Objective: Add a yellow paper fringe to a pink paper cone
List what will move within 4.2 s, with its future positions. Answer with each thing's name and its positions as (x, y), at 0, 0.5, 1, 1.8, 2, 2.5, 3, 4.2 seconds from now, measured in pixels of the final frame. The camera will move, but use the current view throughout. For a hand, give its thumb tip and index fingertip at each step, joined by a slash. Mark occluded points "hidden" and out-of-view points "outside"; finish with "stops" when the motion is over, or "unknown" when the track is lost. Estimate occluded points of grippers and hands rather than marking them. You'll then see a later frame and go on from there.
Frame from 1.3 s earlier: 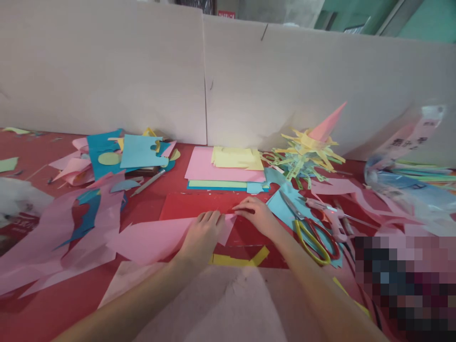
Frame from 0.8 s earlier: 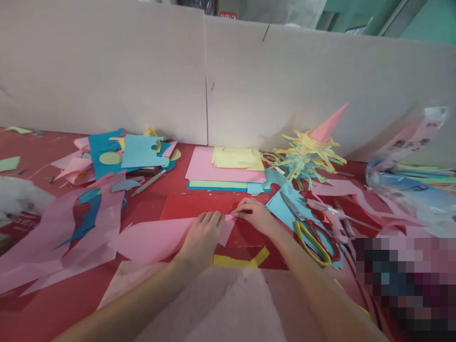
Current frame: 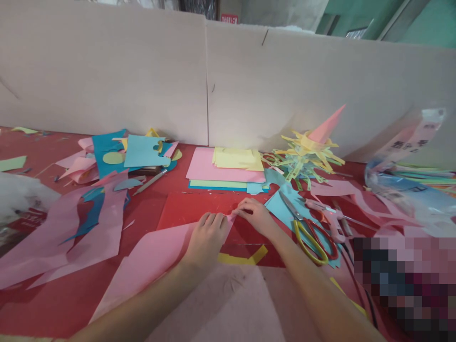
pink paper sheet for cone: (160, 256) (163, 259) (176, 256) (191, 276) (190, 276) (193, 282) (196, 285) (214, 289)
left hand: (215, 232)/(224, 229) (210, 239)/(226, 222) (208, 212)/(210, 216) (223, 233)/(222, 229) (225, 232)/(222, 232) (230, 225)/(223, 230) (233, 227)/(225, 231) (232, 229)/(227, 234)
right hand: (233, 211)/(232, 214) (230, 211)/(233, 214) (230, 213)/(233, 215) (231, 213)/(233, 216) (231, 214)/(234, 217) (232, 215)/(235, 215) (231, 217)/(235, 218) (234, 220)/(237, 220)

